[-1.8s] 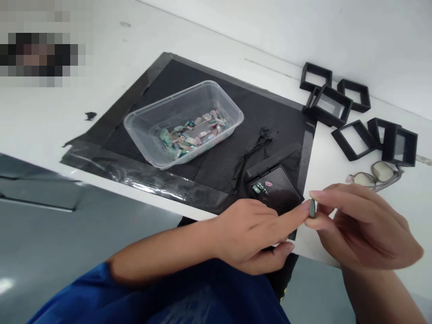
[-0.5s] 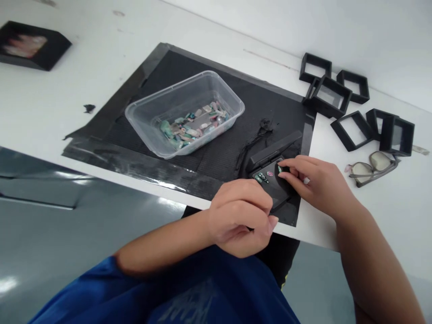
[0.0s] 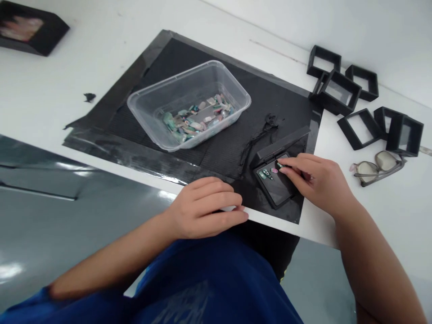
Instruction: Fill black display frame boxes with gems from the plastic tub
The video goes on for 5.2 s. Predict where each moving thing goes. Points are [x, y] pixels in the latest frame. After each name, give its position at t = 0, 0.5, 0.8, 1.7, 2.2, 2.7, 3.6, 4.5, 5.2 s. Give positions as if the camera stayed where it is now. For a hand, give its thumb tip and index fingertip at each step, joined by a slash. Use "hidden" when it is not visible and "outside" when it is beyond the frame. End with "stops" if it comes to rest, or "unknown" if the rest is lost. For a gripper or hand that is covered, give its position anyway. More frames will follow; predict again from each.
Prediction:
black hinged display box: [278, 171] [278, 171] [280, 172] [290, 177] [290, 175] [292, 180] [286, 178] hidden [290, 179]
left hand: [245, 210]/[239, 216] [200, 91]/[220, 46] [227, 141]/[243, 95] [197, 113]/[200, 104] [183, 99]/[210, 103] [179, 101]/[213, 93] [190, 68]/[220, 47] [185, 98]/[217, 65] [195, 99]/[221, 66]
right hand: [284, 169]/[278, 165] [287, 166]/[284, 163] [291, 166]/[291, 162] [305, 180]/[293, 159] [305, 177]/[295, 160] [305, 178]/[299, 162] [298, 178]/[295, 163] unknown

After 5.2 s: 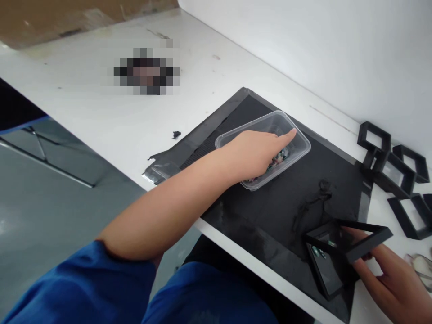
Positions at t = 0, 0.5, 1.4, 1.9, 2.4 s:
left hand: [266, 155]/[294, 132] [269, 156]/[298, 135] [276, 156]/[292, 156] [281, 132]/[295, 113] [274, 164]/[281, 162]

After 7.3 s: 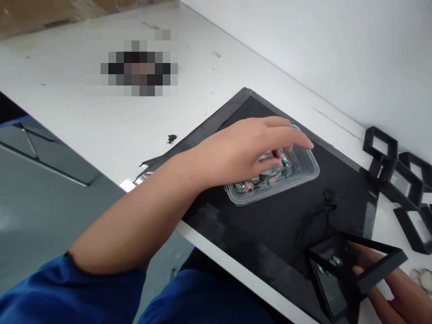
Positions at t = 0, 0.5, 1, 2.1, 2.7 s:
left hand: [277, 155]/[306, 152] [274, 157]/[301, 155] [269, 158]/[280, 168] [302, 170]/[303, 174] [301, 174]/[303, 174]
right hand: [356, 271]/[347, 241] [354, 276]/[347, 243] [354, 276]/[350, 244] [352, 277]/[348, 243] [354, 281]/[349, 244]

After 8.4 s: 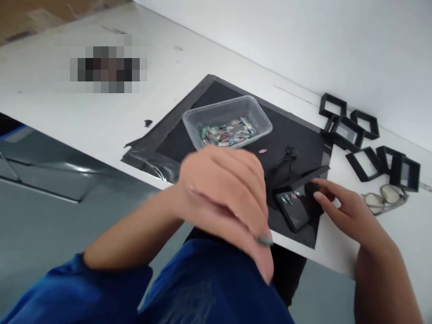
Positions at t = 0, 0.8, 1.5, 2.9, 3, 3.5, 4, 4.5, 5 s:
green oval gem: [265, 240] [317, 220] [308, 213] [302, 192] [302, 192] [304, 190] [302, 190] stops
left hand: [288, 261]/[255, 228] [334, 242]/[316, 236] [310, 220]/[308, 223] [286, 213]/[290, 201] [286, 213]/[290, 200] [285, 210]/[289, 197] stops
right hand: [315, 195]/[310, 184] [325, 231]/[312, 220] [316, 219]/[311, 218] [305, 195]/[302, 189] [307, 195]/[303, 188] [310, 193]/[309, 193] [307, 195]/[306, 190] [305, 188]/[308, 191] [306, 187]/[307, 191]

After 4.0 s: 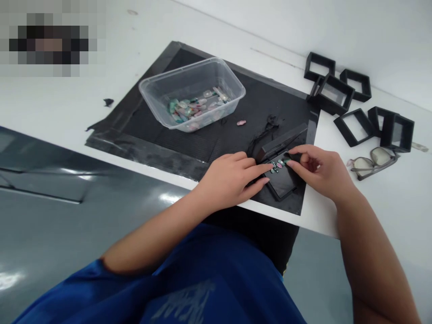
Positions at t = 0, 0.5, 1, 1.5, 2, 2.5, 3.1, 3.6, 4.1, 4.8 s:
left hand: [267, 179]/[271, 167] [268, 180]/[271, 168] [268, 179]/[271, 167] [267, 179]/[270, 166] [267, 179]/[271, 166] [267, 180]/[270, 166] [267, 179]/[270, 166] [269, 181]/[272, 167] [148, 55]/[152, 42] [189, 105]/[169, 99]
right hand: [290, 164]/[289, 160] [288, 157]/[292, 161] [288, 157]/[291, 161] [290, 163]/[291, 165] [290, 164]/[287, 163] [295, 159]/[291, 163] [290, 161]/[290, 165] [291, 164]/[290, 163] [301, 160]/[303, 158] [299, 163]/[298, 163]

